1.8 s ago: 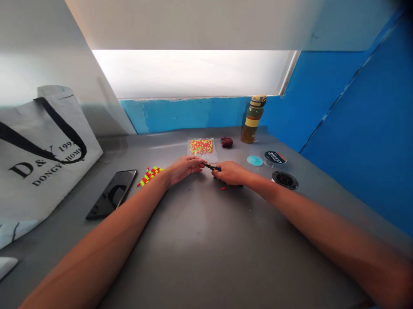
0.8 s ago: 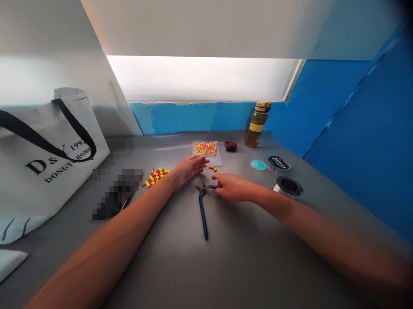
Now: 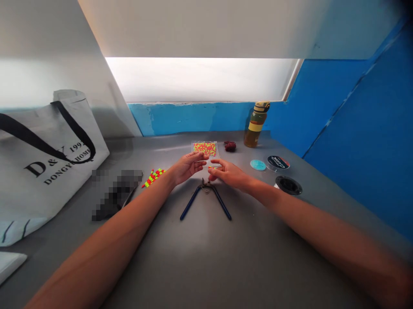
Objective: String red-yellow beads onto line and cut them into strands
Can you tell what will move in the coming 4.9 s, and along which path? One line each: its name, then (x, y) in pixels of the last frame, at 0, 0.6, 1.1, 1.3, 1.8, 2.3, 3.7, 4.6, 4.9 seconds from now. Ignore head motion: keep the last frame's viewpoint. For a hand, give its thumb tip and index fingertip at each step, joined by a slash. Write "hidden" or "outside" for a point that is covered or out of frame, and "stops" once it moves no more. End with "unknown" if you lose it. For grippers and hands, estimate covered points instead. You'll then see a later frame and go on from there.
left hand: (203, 154)/(204, 155) (209, 169)/(210, 167) (210, 175)/(209, 174) (209, 175)/(208, 173) (210, 177)/(209, 175) (207, 180)/(212, 174) (209, 184)/(213, 177) stops
right hand: (209, 170)/(210, 161) (221, 155)/(221, 159) (214, 168)/(210, 168) (211, 170)/(209, 168) (209, 175)/(209, 174) (209, 177)/(209, 178) (208, 181)/(209, 182) (208, 184)/(209, 186) (208, 184)/(209, 187)

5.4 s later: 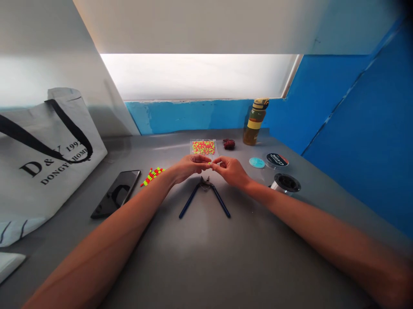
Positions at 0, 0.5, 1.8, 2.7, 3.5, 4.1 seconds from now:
blue-handled cutting pliers: (205, 191) (205, 191) (207, 205) (216, 158) (215, 165) (217, 162)
left hand: (211, 167)/(212, 164) (204, 156)/(205, 154) (206, 162)/(207, 159) stops
right hand: (211, 165)/(212, 167) (210, 169)/(209, 179) (218, 203)/(219, 200) (217, 158)/(220, 164) (219, 175)/(205, 166) (220, 170)/(216, 161)

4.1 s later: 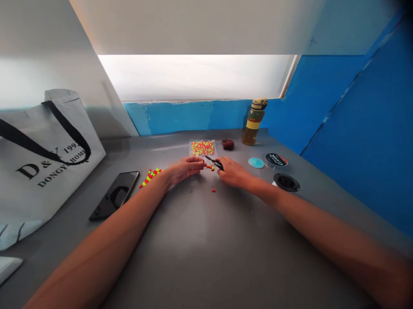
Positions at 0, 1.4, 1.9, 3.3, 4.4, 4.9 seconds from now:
left hand: (204, 164)/(203, 161) (207, 165)/(207, 166) (210, 170)/(210, 173) (212, 182)/(209, 178) stops
right hand: (219, 170)/(214, 162) (214, 169)/(215, 172) (217, 166)/(218, 171) (219, 163)/(220, 166) stops

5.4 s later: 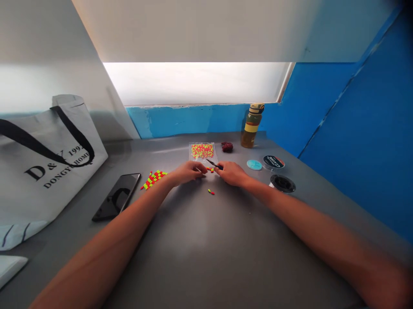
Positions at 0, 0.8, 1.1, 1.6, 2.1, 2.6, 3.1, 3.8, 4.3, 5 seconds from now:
left hand: (204, 175)/(208, 173) (208, 174)/(214, 170) (209, 174)/(210, 174) (210, 175)/(212, 174) (211, 177)/(211, 177) (203, 163)/(203, 162) stops

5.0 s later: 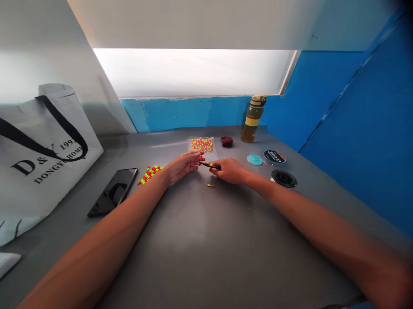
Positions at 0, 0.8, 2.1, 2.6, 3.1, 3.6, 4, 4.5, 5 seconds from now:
blue-handled cutting pliers: (212, 166) (213, 166) (214, 167) (207, 187) (201, 187) stops
left hand: (201, 155)/(204, 154) (203, 158)/(205, 160) (203, 158)/(206, 160) (198, 149)/(199, 152) (198, 147)/(199, 149) (197, 146)/(200, 147) (203, 154)/(204, 156) (206, 167)/(208, 163) (207, 169)/(208, 163)
right hand: (211, 170)/(212, 171) (211, 170)/(211, 171) (212, 171)/(212, 170) (206, 186)/(207, 181) (204, 184)/(204, 172) (204, 167)/(202, 157) (211, 155)/(211, 159) (209, 160)/(209, 159) (206, 166)/(205, 166)

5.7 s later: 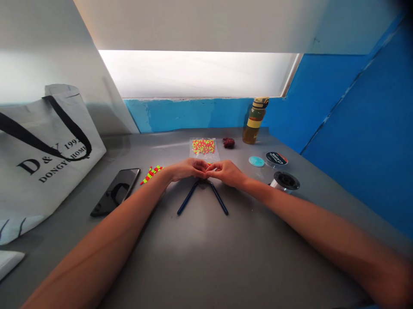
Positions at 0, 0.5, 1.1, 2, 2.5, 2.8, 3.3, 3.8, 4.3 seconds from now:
left hand: (208, 176)/(211, 172) (206, 178)/(212, 171) (206, 177)/(210, 173) (207, 178)/(211, 173) (206, 180)/(210, 175) (206, 181)/(211, 175) (207, 183)/(210, 177) (209, 174)/(209, 171) (204, 163)/(203, 159)

